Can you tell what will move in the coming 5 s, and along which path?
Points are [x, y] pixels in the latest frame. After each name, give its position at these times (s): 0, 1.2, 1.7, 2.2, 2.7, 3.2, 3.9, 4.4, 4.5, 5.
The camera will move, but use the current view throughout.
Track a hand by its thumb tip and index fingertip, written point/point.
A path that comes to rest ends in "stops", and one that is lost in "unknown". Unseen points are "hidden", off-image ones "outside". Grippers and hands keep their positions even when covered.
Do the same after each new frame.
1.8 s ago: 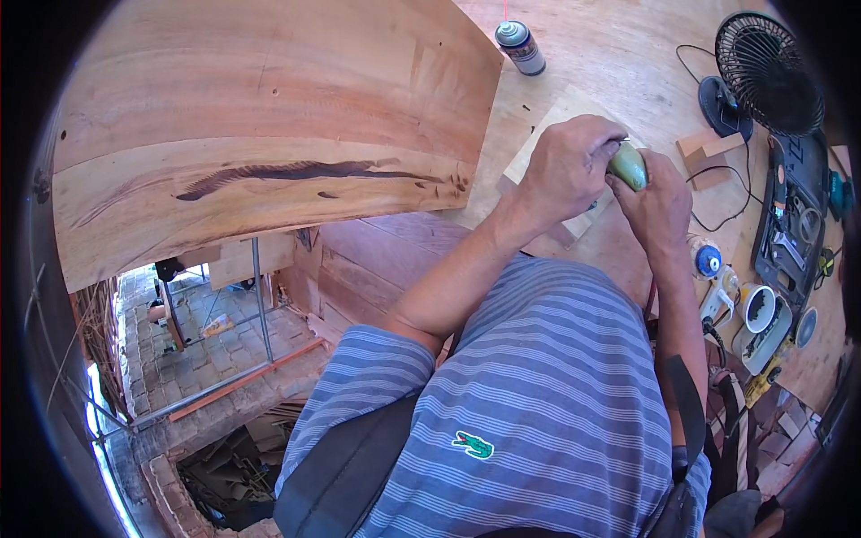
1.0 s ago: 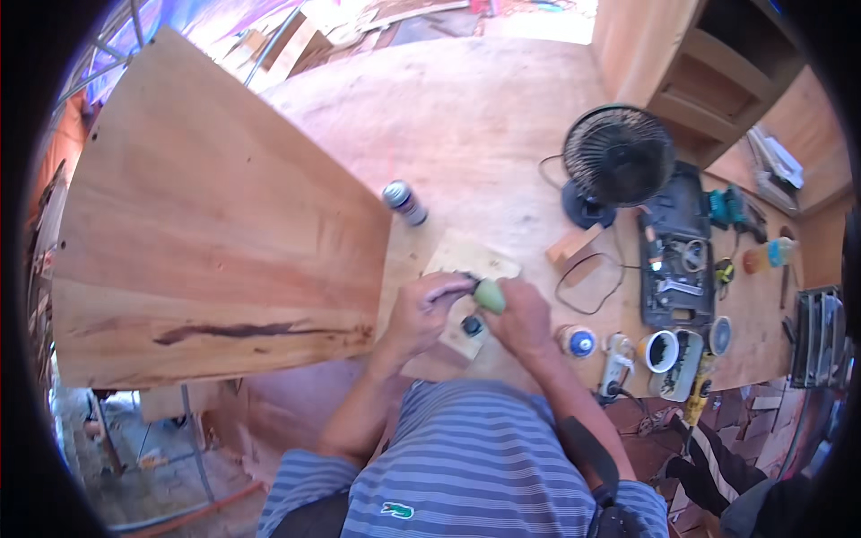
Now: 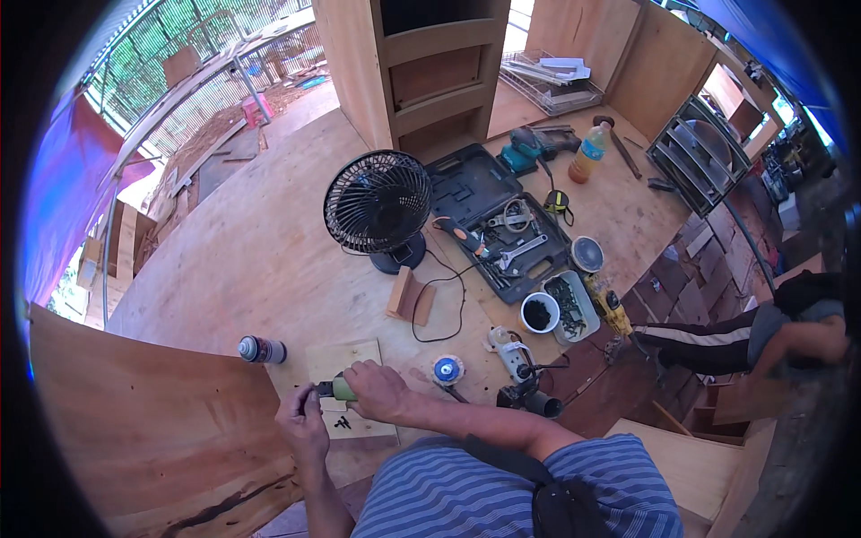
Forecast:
left hand: [312, 394]/[314, 389] [321, 381]/[321, 385] [326, 391]/[329, 379] [319, 395]/[321, 383] [317, 390]/[315, 377] [317, 386]/[316, 397] [321, 397]/[323, 384] [306, 386]/[310, 394] stops

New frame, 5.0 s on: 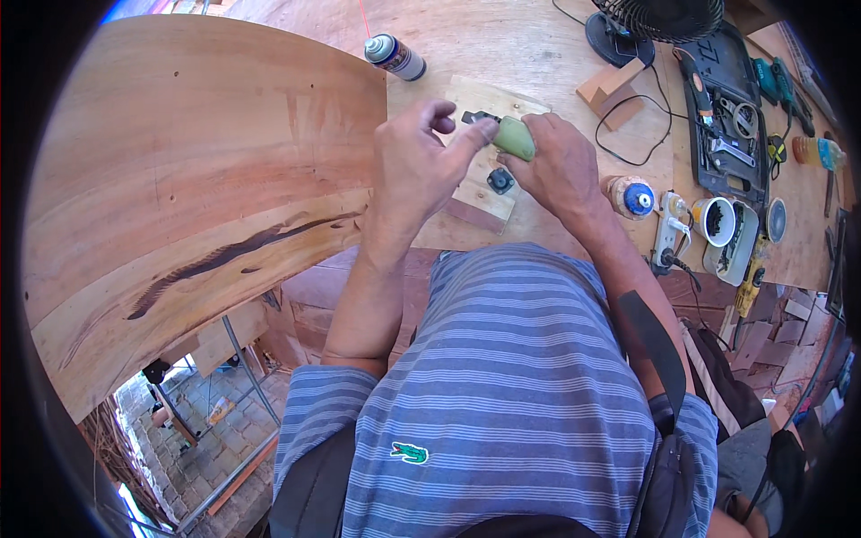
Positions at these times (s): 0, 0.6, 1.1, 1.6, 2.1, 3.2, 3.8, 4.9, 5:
left hand: [456, 130]/[456, 118] [473, 120]/[453, 121] [463, 116]/[459, 109] [462, 121]/[473, 102] [454, 120]/[467, 111] [434, 108]/[437, 101] [439, 109]/[437, 110] [438, 121]/[441, 113] [440, 120]/[444, 112]
right hand: [508, 156]/[528, 136] [507, 157]/[529, 136] [504, 159]/[525, 136] [506, 155]/[528, 133] [512, 155]/[530, 109] [500, 166]/[513, 126] [499, 170]/[514, 130] stops

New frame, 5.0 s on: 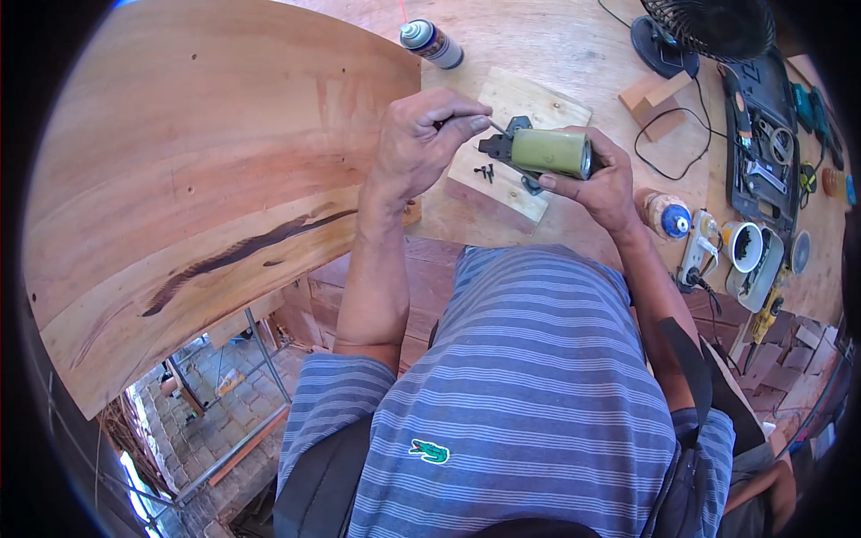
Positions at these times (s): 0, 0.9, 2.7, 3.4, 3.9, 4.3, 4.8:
green pneumatic nail gun: [543, 151] [543, 150] [547, 140] [546, 140] [560, 140] stops
long silver hex key: [496, 126] [495, 127] [507, 108] [503, 112] [511, 104] [516, 115] [508, 102]
left hand: [481, 119]/[485, 110] [487, 109]/[489, 103] [490, 91]/[483, 108] [490, 105]/[485, 104] [485, 93]/[489, 82] [495, 103]/[516, 98] [500, 103]/[500, 90]
right hand: [541, 181]/[551, 136] [537, 181]/[551, 136] [542, 170]/[555, 127] [541, 171]/[554, 128] [553, 168]/[567, 126] stops

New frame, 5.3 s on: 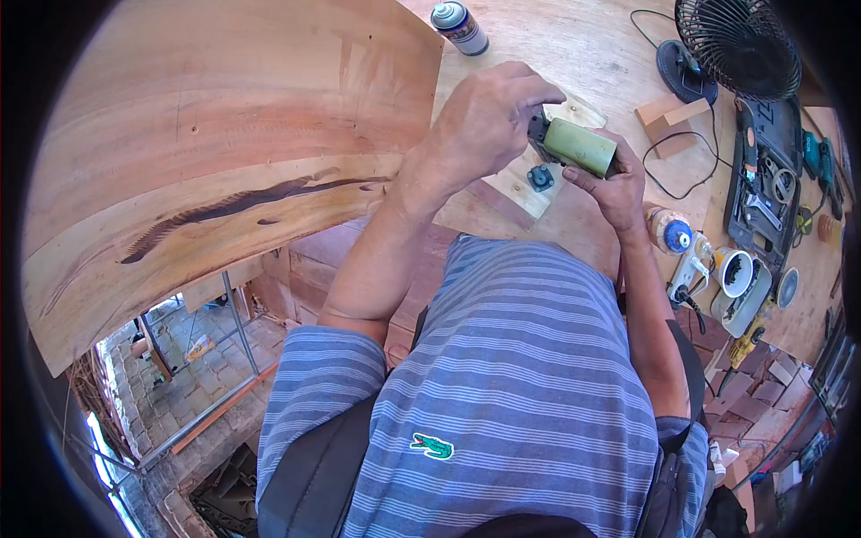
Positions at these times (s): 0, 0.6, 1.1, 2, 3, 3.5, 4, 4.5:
long silver hex key: [543, 110] [545, 109] [544, 109] [535, 93] stops
left hand: [527, 100]/[555, 97] [528, 101]/[547, 95] [536, 92]/[504, 112] [528, 106]/[532, 88] [519, 93]/[542, 82] [523, 71]/[526, 62] [542, 107]/[551, 87] [532, 98]/[523, 93]

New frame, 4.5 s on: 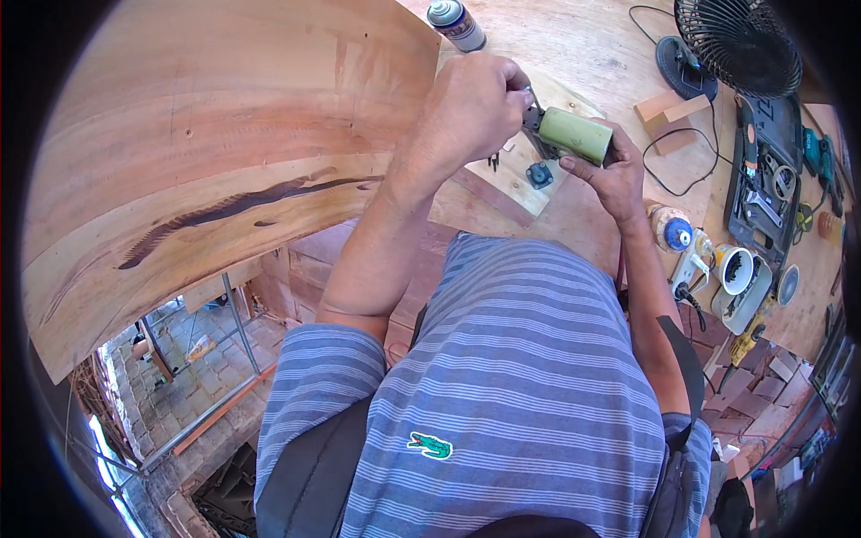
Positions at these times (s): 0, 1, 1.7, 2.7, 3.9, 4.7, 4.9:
green pneumatic nail gun: [570, 136] [570, 136] [569, 137] [577, 135] [560, 135] [569, 122] [575, 116]
left hand: [529, 96]/[519, 90] [539, 88]/[515, 98] [525, 93]/[542, 88] [517, 64]/[520, 55] [525, 99]/[522, 95] [532, 97]/[538, 88] [541, 73]/[544, 62]
right hand: [561, 164]/[576, 122] [560, 164]/[576, 122] [561, 163]/[577, 120] [568, 161]/[583, 122] [555, 163]/[569, 120] [565, 139]/[575, 112] [583, 112]/[582, 103]

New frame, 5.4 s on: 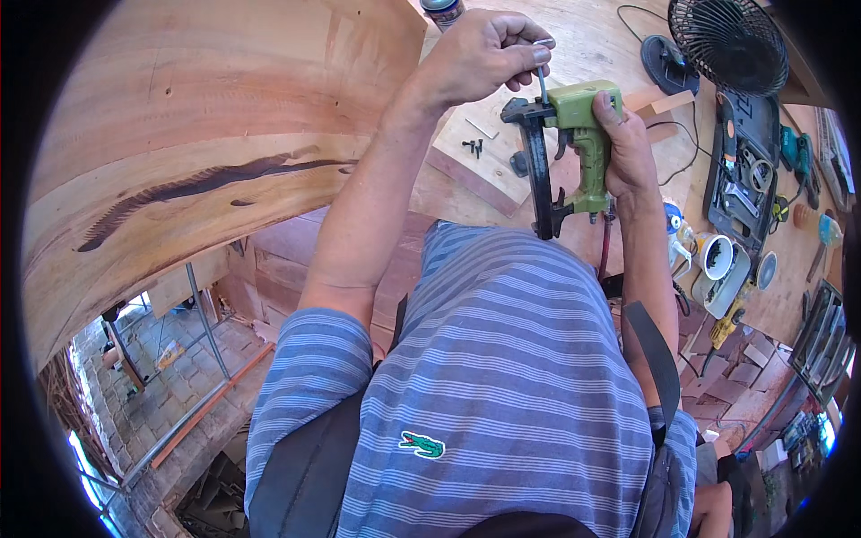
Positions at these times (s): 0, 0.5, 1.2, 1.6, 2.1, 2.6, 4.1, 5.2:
green pneumatic nail gun: [576, 114] [578, 123] [576, 135] [591, 139] [591, 132] [593, 137] [566, 132] [586, 131]
long silver hex key: [542, 78] [541, 92] [538, 101] [461, 151] [454, 147] stops
small black screw: hidden hidden hidden [461, 98] [461, 98] [456, 102] hidden [502, 81]
left hand: [543, 51]/[547, 49] [551, 66]/[554, 58] [532, 69]/[535, 63] [456, 125]/[454, 125] [455, 95]/[461, 91] [455, 101]/[457, 97] [517, 105]/[522, 97] [494, 93]/[494, 83]
right hand: [599, 92]/[574, 104] [600, 110]/[578, 110] [578, 145]/[585, 118] [583, 160]/[606, 125] [585, 151]/[610, 117] [584, 159]/[608, 122] [556, 160]/[579, 114] [585, 141]/[598, 119]

